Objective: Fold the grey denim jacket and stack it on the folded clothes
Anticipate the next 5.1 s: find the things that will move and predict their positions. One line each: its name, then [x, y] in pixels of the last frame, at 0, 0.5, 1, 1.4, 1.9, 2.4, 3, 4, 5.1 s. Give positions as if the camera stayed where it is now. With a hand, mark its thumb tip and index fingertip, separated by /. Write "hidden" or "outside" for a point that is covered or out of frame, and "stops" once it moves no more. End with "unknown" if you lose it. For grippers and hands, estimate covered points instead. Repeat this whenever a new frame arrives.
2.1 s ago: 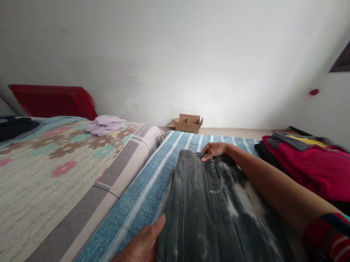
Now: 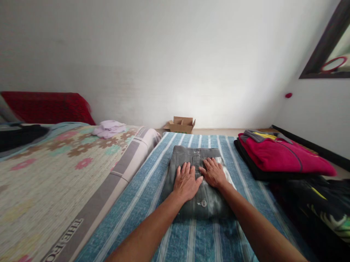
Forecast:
grey denim jacket: [199, 179] [199, 179] [199, 179] [199, 179] [199, 179] [199, 179] [198, 184] [207, 140] [219, 235]
left hand: [202, 177]/[195, 167] [201, 176]/[191, 166] [195, 168]/[189, 164] [186, 166]/[183, 159] [183, 167]/[179, 160] [178, 173]/[174, 165] [178, 156]/[172, 160] [178, 135]/[176, 121] [209, 258]/[209, 250]
right hand: [200, 168]/[203, 161] [200, 169]/[204, 162] [206, 171]/[210, 165] [208, 183]/[215, 176] [206, 205]/[208, 182] [200, 210]/[192, 194] [218, 160]/[222, 161] [242, 137]/[241, 131] outside

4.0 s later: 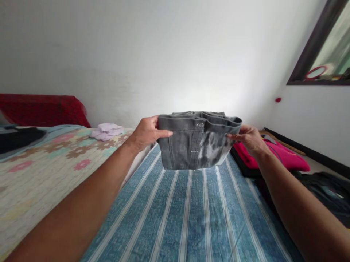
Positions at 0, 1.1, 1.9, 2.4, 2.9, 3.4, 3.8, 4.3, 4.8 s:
grey denim jacket: [198, 141] [207, 220] [208, 221] [207, 217] stops
left hand: [173, 137]/[171, 124] [199, 240]/[199, 234] [198, 218]/[195, 208] [194, 214]/[193, 203] [193, 213]/[193, 201] [193, 212]/[194, 200] [193, 212]/[194, 196] [192, 217]/[191, 201] [194, 253]/[197, 233]
right hand: [228, 138]/[227, 133] outside outside [223, 254]/[214, 247] [210, 221]/[204, 223] [211, 213]/[206, 221] [208, 216]/[205, 212] [205, 222]/[200, 223] [210, 221]/[202, 215]

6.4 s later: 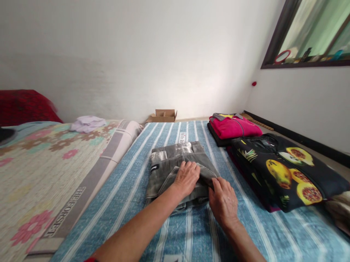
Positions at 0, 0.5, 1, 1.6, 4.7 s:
left hand: [194, 175]/[197, 174] [194, 173]/[194, 175] [201, 175]/[200, 177] [194, 174]/[196, 174] [179, 146]/[173, 148]
right hand: [213, 187]/[211, 184] [215, 186]/[212, 193] [211, 182]/[209, 187] [214, 197]/[215, 196] [193, 189]/[196, 195]

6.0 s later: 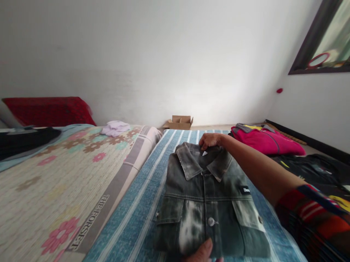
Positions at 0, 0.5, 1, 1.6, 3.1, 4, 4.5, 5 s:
right hand: [203, 152]/[202, 153] [200, 160]/[203, 160] [201, 158]/[200, 159] [208, 179]/[206, 179] [207, 179]/[205, 180] [206, 174]/[201, 175] unknown

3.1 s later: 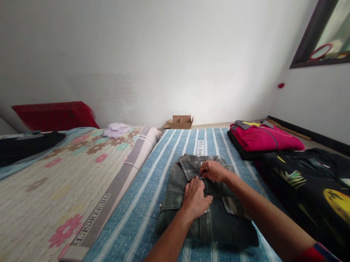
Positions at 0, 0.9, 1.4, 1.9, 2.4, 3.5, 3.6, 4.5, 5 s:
left hand: [210, 198]/[206, 190] [209, 199]/[205, 189] [210, 198]/[206, 184] [211, 196]/[205, 181] [211, 194]/[203, 181] [211, 194]/[203, 182] [211, 194]/[203, 182] [209, 193]/[196, 171] [208, 194]/[198, 171]

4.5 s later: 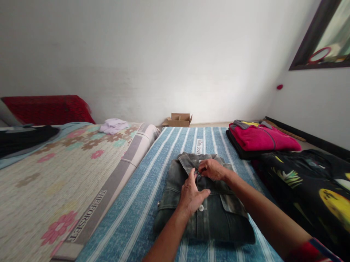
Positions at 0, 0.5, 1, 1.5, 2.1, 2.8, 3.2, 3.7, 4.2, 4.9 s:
left hand: [207, 192]/[194, 169] [206, 192]/[196, 169] [206, 192]/[196, 170] [204, 191]/[196, 171] [205, 189]/[201, 179] [206, 190]/[203, 179] [206, 190]/[202, 179] [205, 189]/[202, 181] [203, 189]/[199, 181] [204, 188]/[200, 183]
right hand: [204, 174]/[200, 177] [202, 174]/[200, 176] [202, 172]/[196, 170] [198, 173]/[196, 170] [199, 174]/[196, 172] [199, 171]/[199, 174] [200, 173]/[200, 175] [197, 175]/[198, 176] [198, 177]/[198, 179] [209, 182]/[209, 182]

